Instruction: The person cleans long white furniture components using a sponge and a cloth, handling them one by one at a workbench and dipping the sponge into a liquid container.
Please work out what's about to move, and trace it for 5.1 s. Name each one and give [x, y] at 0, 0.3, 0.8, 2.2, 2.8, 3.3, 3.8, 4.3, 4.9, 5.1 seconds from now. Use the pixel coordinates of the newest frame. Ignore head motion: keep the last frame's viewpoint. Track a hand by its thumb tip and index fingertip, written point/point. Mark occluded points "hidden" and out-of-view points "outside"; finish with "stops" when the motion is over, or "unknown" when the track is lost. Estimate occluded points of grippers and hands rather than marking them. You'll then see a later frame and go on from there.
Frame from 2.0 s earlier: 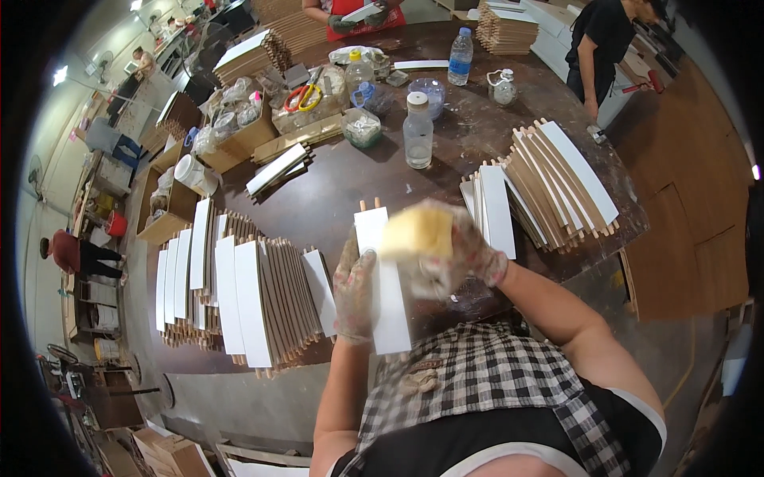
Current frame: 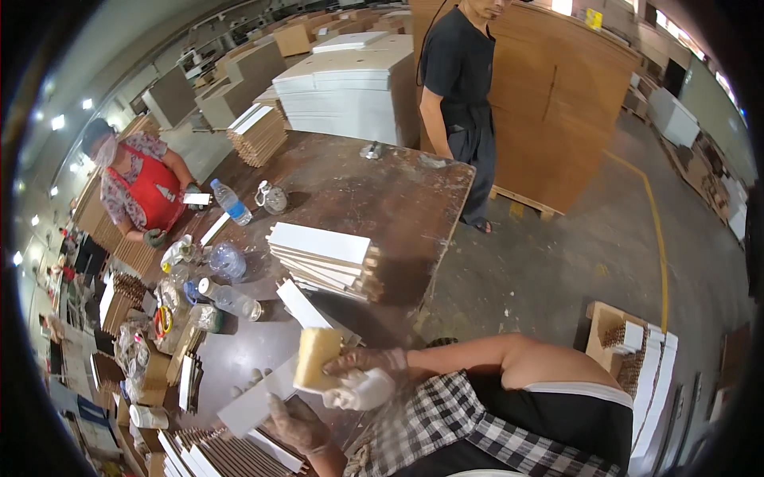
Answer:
white slat with dowels: [260, 397] [288, 413] [305, 410] [286, 374] [303, 379] [289, 365] [289, 393] [308, 372] [299, 394] [306, 405]
yellow sponge: [318, 359] [307, 360] [318, 360] [318, 335] [492, 74] [315, 334] [289, 357] [302, 341] [327, 306] [290, 343]
white cloth: [359, 390] [353, 387] [367, 386] [338, 380] [482, 123] [328, 390] [307, 412] [330, 393] [349, 372] [322, 394]
left hand: [269, 398]/[242, 385] [286, 427]/[277, 396] [304, 398]/[292, 371] [309, 386]/[269, 364] [301, 375]/[279, 359] [302, 372]/[301, 351] [290, 372]/[300, 347] [324, 382]/[300, 364] [297, 380]/[302, 361] [305, 384]/[295, 355]
right hand: [345, 384]/[318, 370] [332, 370]/[313, 382] [328, 352]/[313, 354] [319, 358]/[309, 331] [482, 85]/[446, 84] [312, 371]/[302, 331] [289, 391]/[281, 353] [317, 370]/[304, 338] [328, 338]/[318, 305] [295, 368]/[287, 338]

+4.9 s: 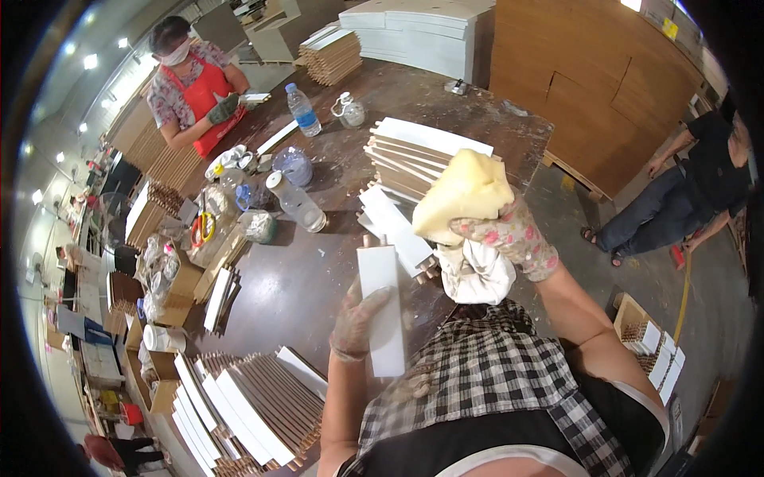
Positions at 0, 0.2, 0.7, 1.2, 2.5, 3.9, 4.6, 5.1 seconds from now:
white slat with dowels: [382, 310] [388, 323] [376, 317] [373, 326] [355, 330] [353, 339] [345, 334] [341, 326]
yellow sponge: [463, 194] [404, 237] [421, 232] [383, 234] [368, 188] [338, 255] [332, 261] [385, 321]
white cloth: [475, 272] [433, 301] [444, 286] [414, 300] [382, 258] [375, 295] [372, 301] [422, 334]
left hand: [387, 291]/[388, 272] [396, 296]/[384, 264] [386, 299]/[379, 272] [380, 302]/[375, 277] [356, 310]/[349, 290] [324, 314]/[327, 300] [320, 309]/[312, 295] [313, 304]/[304, 298]
right hand: [460, 230]/[449, 194] [404, 269]/[399, 232] [417, 261]/[407, 229] [378, 269]/[374, 230] [365, 214]/[360, 191] [348, 284]/[329, 253] [353, 291]/[328, 262] [402, 320]/[369, 306]

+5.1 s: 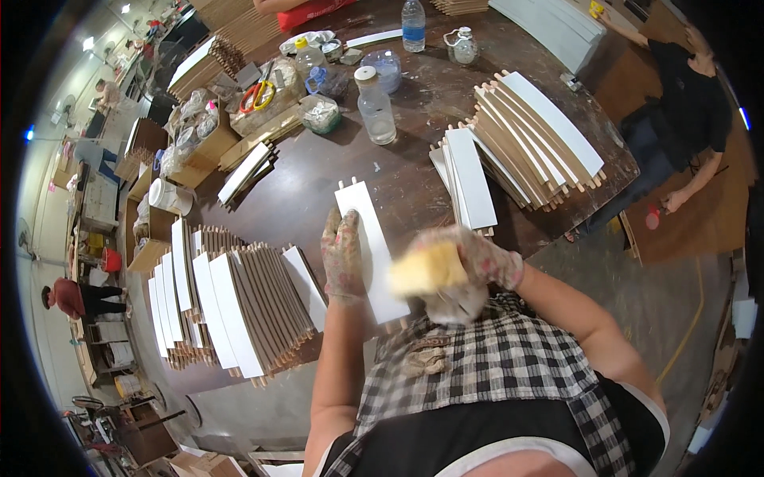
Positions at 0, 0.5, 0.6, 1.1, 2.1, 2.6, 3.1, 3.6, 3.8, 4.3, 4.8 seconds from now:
white slat with dowels: [374, 252] [355, 237] [352, 233] [376, 246] [392, 256] [375, 247] [356, 239] stops
yellow sponge: [426, 270] [436, 273] [445, 229] [413, 230] [421, 145] [438, 162] [421, 184] [342, 210] [326, 196] [326, 189] [353, 173]
white cloth: [456, 301] [466, 297] [466, 279] [431, 278] [427, 200] [433, 230] [440, 243] [422, 226] [411, 152] [348, 133] [386, 80]
clear bottle with white cap: [375, 106] [375, 106] [375, 106] [375, 106] [375, 106] [375, 106] [375, 106] [375, 106] [375, 106] [327, 129] [303, 136]
left hand: [353, 216]/[343, 204] [330, 204]/[334, 195] [323, 204]/[325, 197] [357, 212]/[346, 194] [373, 224]/[365, 196] [357, 218]/[359, 202] [335, 215]/[322, 200] [337, 206]/[334, 197] [321, 192]/[318, 187] [327, 194]/[312, 182] [354, 179]/[338, 163]
right hand: [444, 278]/[417, 246] [462, 253]/[432, 241] [450, 248]/[435, 221] [421, 253]/[401, 205] [420, 173]/[414, 158] [457, 161]/[430, 162] [428, 199]/[419, 191] [384, 195]/[390, 180] [386, 124]/[393, 93] [317, 119]/[310, 96] [354, 84]/[339, 51]

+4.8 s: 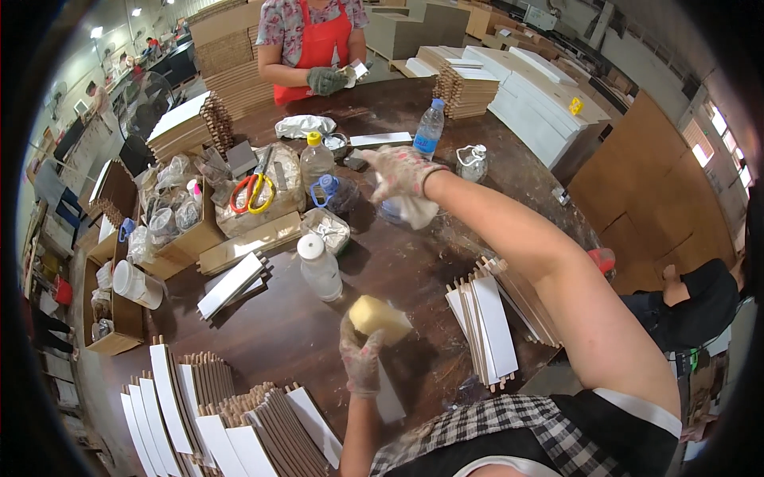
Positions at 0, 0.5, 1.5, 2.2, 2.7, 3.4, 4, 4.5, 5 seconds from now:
yellow sponge: [380, 320] [396, 221] [357, 309] [400, 325] [414, 313] [368, 357] [378, 370] [369, 404] [415, 423]
white cloth: [414, 209] [431, 203] [425, 230] [429, 215] [440, 232] [475, 365] [462, 397] [469, 427] [468, 434]
clear bluish plastic cover: [392, 207] [391, 189] [370, 264] stops
small cup of white liquid: hidden hidden [392, 217] [401, 213] [401, 230] [416, 294] [430, 357] [440, 405] [440, 405]
left hand: [383, 328]/[360, 304] [389, 219]/[382, 202] [344, 308]/[336, 292] [386, 332]/[378, 303] [410, 318]/[396, 288] [349, 361]/[356, 332] [356, 370]/[371, 350] [353, 403]/[366, 380] [402, 421]/[410, 392]
right hand: [379, 208]/[363, 160] [399, 203]/[389, 174] [388, 227]/[378, 214] [402, 197]/[396, 190] [410, 216]/[392, 218] [434, 347]/[420, 343] [436, 367]/[438, 365] [451, 401]/[450, 395] [453, 406]/[456, 396]

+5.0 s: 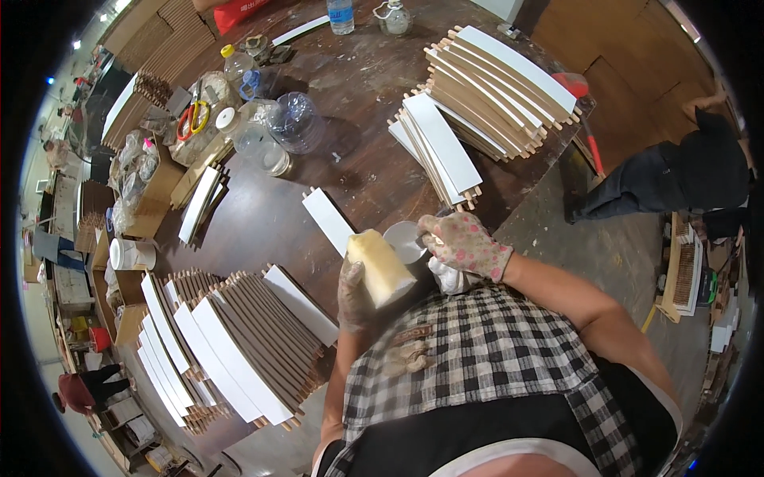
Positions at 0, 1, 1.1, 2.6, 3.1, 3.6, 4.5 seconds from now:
yellow sponge: [381, 268] [359, 267] [361, 265] [388, 264] [396, 265] [388, 264] [390, 258]
white cloth: [450, 275] [448, 281] [448, 283] [471, 293] [464, 294] [457, 297] [447, 285]
small dark-handled spatula: [421, 241] [430, 234] [429, 237] [435, 260] [424, 264] [418, 257] [408, 243]
left hand: [359, 264]/[370, 236] [350, 288]/[356, 255] [351, 288]/[357, 255] [413, 287]/[381, 244] [424, 286]/[392, 244] [407, 286]/[381, 246] [396, 288]/[366, 241]
right hand: [423, 243]/[423, 232] [452, 229]/[439, 220] [450, 230]/[437, 220] [475, 273]/[469, 261] [452, 250]/[445, 242] [453, 241]/[442, 226] [440, 227]/[433, 221]

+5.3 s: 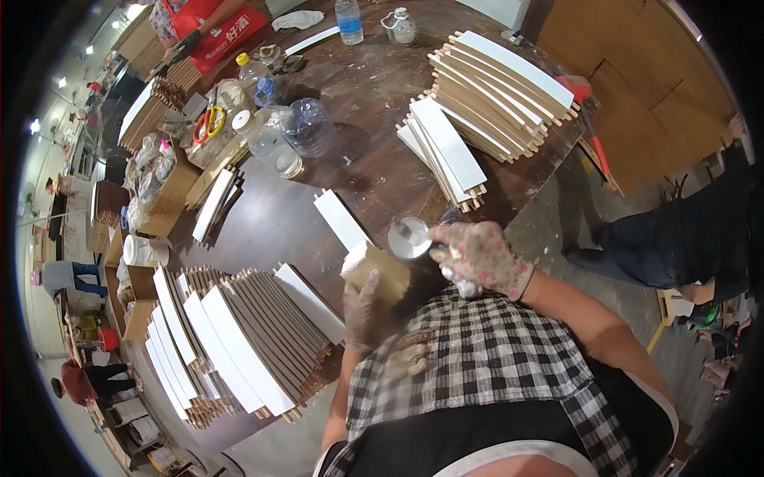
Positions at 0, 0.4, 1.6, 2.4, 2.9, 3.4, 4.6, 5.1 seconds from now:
yellow sponge: [376, 273] [356, 276] [324, 162] [340, 69] [357, 61] [340, 136] [325, 160] [305, 247]
white cloth: [464, 283] [448, 279] [352, 125] [355, 48] [335, 44] [355, 66] [377, 91] [372, 172]
clear bluish plastic cover: [308, 128] [308, 128] [298, 126] [310, 59] [290, 69] [320, 113] [322, 78] [322, 78]
small cup of white liquid: [409, 237] [402, 236] [320, 86] stops
left hand: [374, 272]/[371, 257] [357, 275]/[350, 261] [320, 162]/[314, 156] [336, 64]/[312, 71] [360, 55]/[322, 56] [347, 130]/[323, 131] [325, 152]/[321, 152] [288, 249]/[294, 235]
right hand: [432, 257]/[425, 233] [418, 251]/[422, 249] [317, 137]/[296, 110] [312, 53]/[311, 41] [314, 40]/[311, 41] [314, 73]/[312, 62] [367, 77]/[370, 76] [329, 163]/[333, 151]

